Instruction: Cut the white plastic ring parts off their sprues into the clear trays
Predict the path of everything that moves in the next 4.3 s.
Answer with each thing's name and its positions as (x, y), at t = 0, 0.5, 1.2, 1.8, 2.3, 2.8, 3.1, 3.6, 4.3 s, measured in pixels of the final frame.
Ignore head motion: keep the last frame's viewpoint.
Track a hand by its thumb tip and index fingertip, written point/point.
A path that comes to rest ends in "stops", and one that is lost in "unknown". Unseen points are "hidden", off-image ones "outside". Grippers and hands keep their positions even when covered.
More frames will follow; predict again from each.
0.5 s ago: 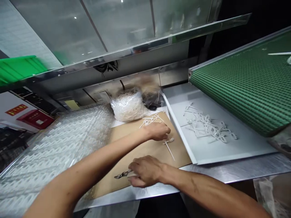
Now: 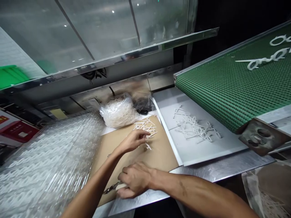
small cutting pliers with pale handles: (114, 188) (118, 180) (123, 160) (125, 157) stops
white plastic ring part: (147, 144) (123, 153) (119, 153) (112, 154) stops
left hand: (148, 138)/(151, 135) (123, 156)/(125, 150) (119, 155)/(121, 150) (112, 157)/(110, 150) (112, 157)/(111, 151) (113, 157)/(112, 151) stops
right hand: (117, 194)/(123, 180) (123, 182)/(124, 177) (124, 162)/(124, 164) (126, 158)/(125, 161) (126, 158)/(126, 160) (126, 158)/(126, 161) (127, 158)/(127, 162) (127, 159)/(128, 163) (126, 158)/(129, 165)

